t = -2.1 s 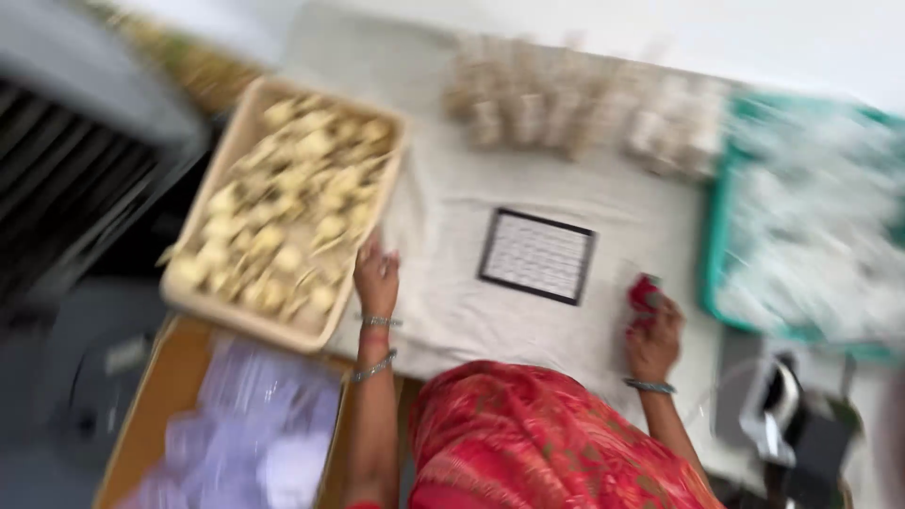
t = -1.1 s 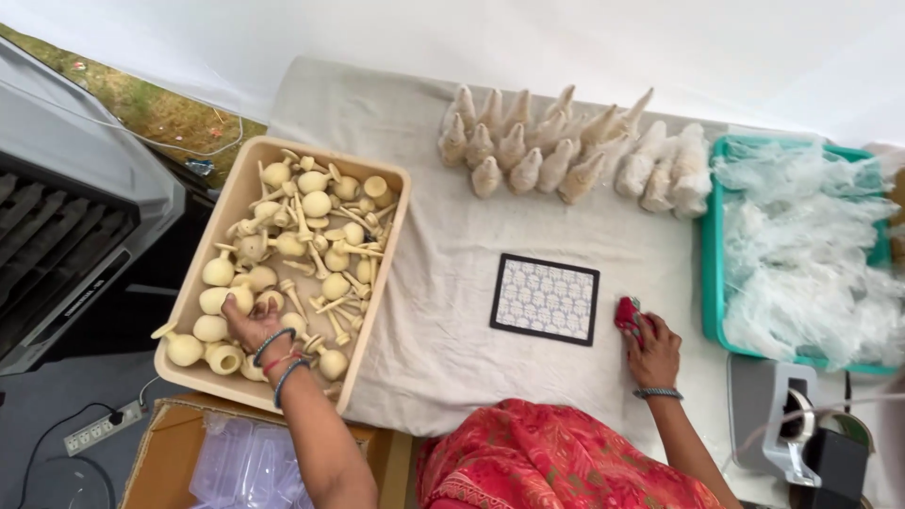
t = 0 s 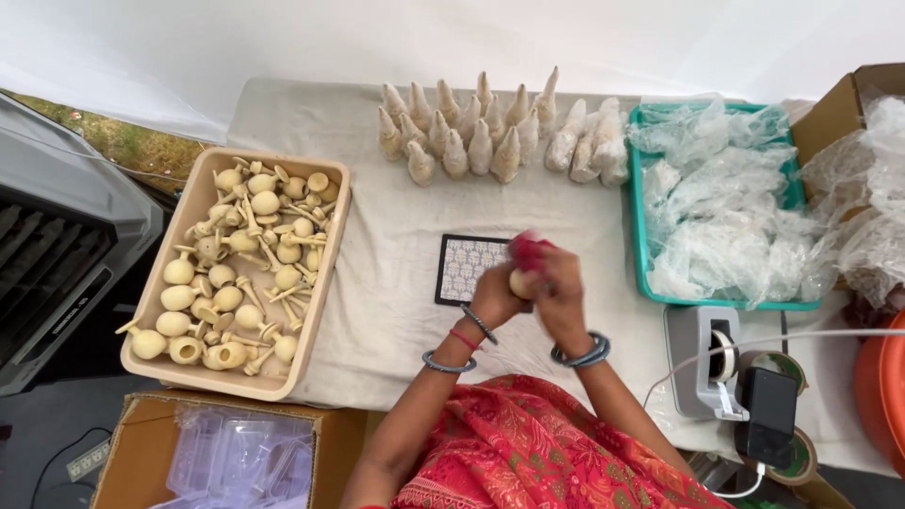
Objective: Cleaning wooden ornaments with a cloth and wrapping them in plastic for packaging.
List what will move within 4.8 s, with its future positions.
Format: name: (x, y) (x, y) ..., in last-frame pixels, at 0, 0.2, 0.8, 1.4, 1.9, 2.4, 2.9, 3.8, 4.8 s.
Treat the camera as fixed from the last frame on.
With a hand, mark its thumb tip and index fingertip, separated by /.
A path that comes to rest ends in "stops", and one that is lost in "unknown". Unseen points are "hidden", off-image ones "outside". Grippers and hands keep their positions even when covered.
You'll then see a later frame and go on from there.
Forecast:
red and green floral cloth: (529, 252) (517, 257) (552, 241) (545, 226) (535, 290) (538, 313) (531, 249) (568, 341) (568, 341)
round hollow wooden ornament body: (520, 283) (522, 275) (528, 251) (513, 235) (521, 234) (516, 252) (518, 253) (521, 253) (551, 254)
left hand: (544, 303)/(533, 275) (525, 282)/(519, 281) (538, 259)/(527, 221) (519, 232)/(511, 218) (517, 232)/(522, 208) (534, 269)/(534, 229) (544, 259)/(519, 234) (533, 256)/(529, 243) (537, 272)/(524, 266)
right hand: (536, 258)/(535, 247) (513, 261)/(525, 257) (544, 228)/(543, 217) (529, 245)/(538, 238) (514, 260)/(513, 250) (515, 281)/(511, 272) (523, 253)/(534, 227) (530, 288)/(550, 245) (552, 267)/(560, 250)

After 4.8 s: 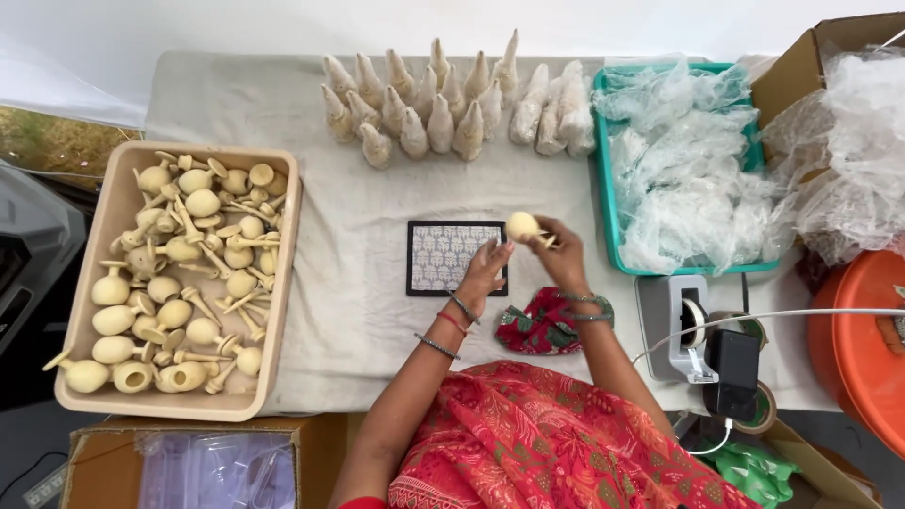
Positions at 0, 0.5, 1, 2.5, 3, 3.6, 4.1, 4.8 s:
red and green floral cloth: (546, 324) (533, 319) (500, 220) (506, 264) (550, 294) (550, 294) (550, 294) (532, 298)
round hollow wooden ornament body: (523, 228) (477, 236) hidden hidden (473, 261) (543, 225) (539, 239) (544, 229)
left hand: (510, 249)/(496, 242) (493, 248)/(459, 195) (497, 244)/(474, 192) (516, 280)/(487, 211) (488, 270)/(463, 232) (301, 314)/(281, 306) (204, 310)/(208, 303) (276, 275)/(283, 276)
right hand: (525, 243)/(532, 224) (548, 318)/(547, 307) (499, 211)/(502, 203) (508, 249)/(511, 235) (488, 295)/(500, 240) (536, 228)/(551, 203) (535, 246)/(560, 208) (537, 309)/(549, 300)

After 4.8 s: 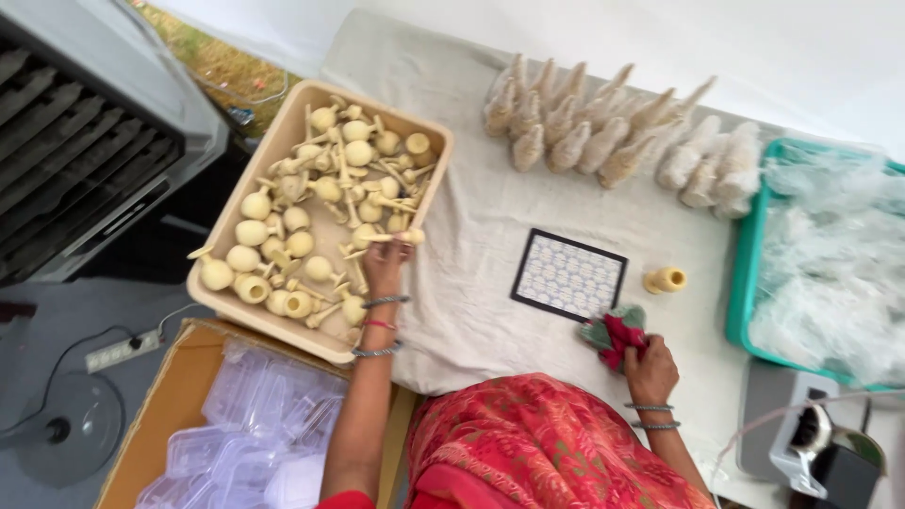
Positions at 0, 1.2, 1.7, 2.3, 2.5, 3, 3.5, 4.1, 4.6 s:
red and green floral cloth: (617, 335) (587, 299) (608, 296) (627, 289) (636, 289) (664, 284) (630, 266) (681, 282) (636, 333)
pointed wooden ornament lid: (397, 238) (583, 267) (590, 272) (611, 287) (611, 278) (599, 254) (597, 261) (595, 269) (586, 263)
left hand: (396, 234)/(400, 238) (596, 278)/(591, 280) (601, 274)/(594, 275) (624, 295)/(619, 288) (624, 292)/(624, 281) (601, 247)/(603, 244) (608, 281)/(610, 273) (603, 285)/(607, 267) (589, 267)/(593, 269)
right hand: (627, 348)/(642, 343) (594, 299)/(593, 278) (612, 296)/(621, 282) (632, 284)/(634, 276) (640, 285)/(652, 268) (674, 275)/(689, 267) (622, 265)/(641, 267) (673, 269)/(680, 268) (628, 336)/(644, 308)

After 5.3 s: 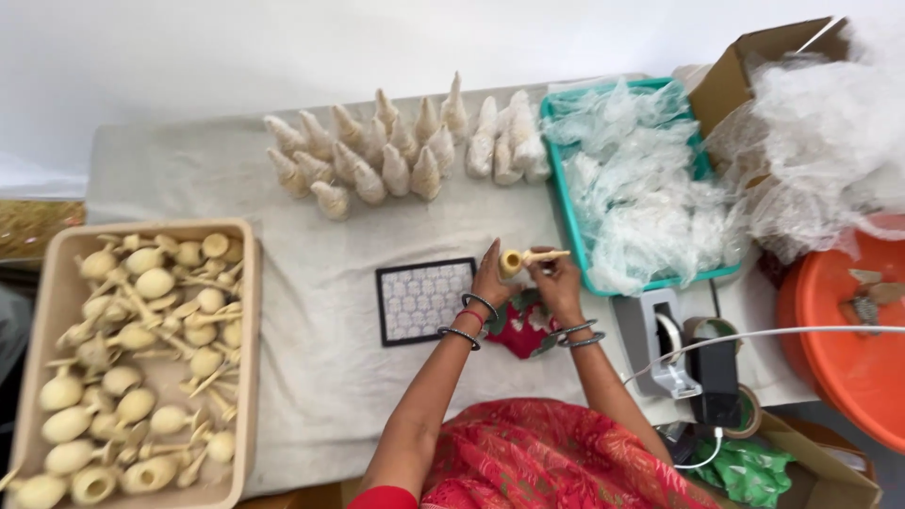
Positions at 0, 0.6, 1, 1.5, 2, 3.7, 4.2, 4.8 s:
round hollow wooden ornament body: (509, 263) (478, 264) (461, 282) (455, 294) (439, 307) (475, 261) (449, 291) (438, 312)
pointed wooden ornament lid: (544, 256) (512, 248) (497, 261) (478, 249) (464, 253) (482, 205) (477, 226) (457, 250)
left hand: (520, 284)/(497, 241) (500, 274)/(477, 247) (487, 288)/(463, 260) (487, 294)/(462, 269) (480, 302)/(468, 269) outside (476, 305)/(435, 270) (481, 302)/(470, 283)
right hand: (528, 259)/(534, 248) (496, 259)/(499, 247) (481, 274)/(484, 259) (472, 275)/(471, 254) (447, 289)/(430, 280) (472, 232)/(472, 229) (466, 251)/(456, 245) (439, 288)/(421, 291)

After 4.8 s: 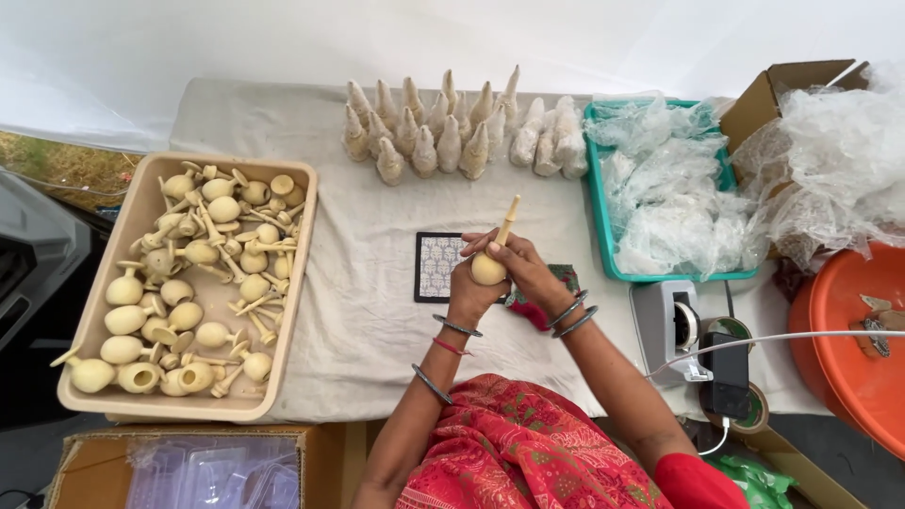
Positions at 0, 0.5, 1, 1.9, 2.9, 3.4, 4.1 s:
red and green floral cloth: (537, 301) (537, 301) (542, 304) (509, 256) (507, 283) (506, 263) (514, 264)
round hollow wooden ornament body: (488, 267) (467, 265) (460, 281) (486, 282) (493, 276) (482, 270) (490, 271)
pointed wooden ornament lid: (505, 226) (470, 240) (461, 254) hidden (507, 235) (476, 237) (472, 245)
left hand: (516, 282)/(507, 266) (481, 271)/(462, 249) (479, 284)/(462, 270) (506, 297)/(486, 271) (475, 260)/(497, 255) (510, 271)/(485, 261) (508, 276)/(488, 258)
right hand: (490, 249)/(470, 254) (464, 256)/(463, 246) (538, 321)/(543, 304) (499, 253)/(499, 245) (516, 261)/(489, 259) (503, 262)/(495, 261) (511, 253)/(507, 250)

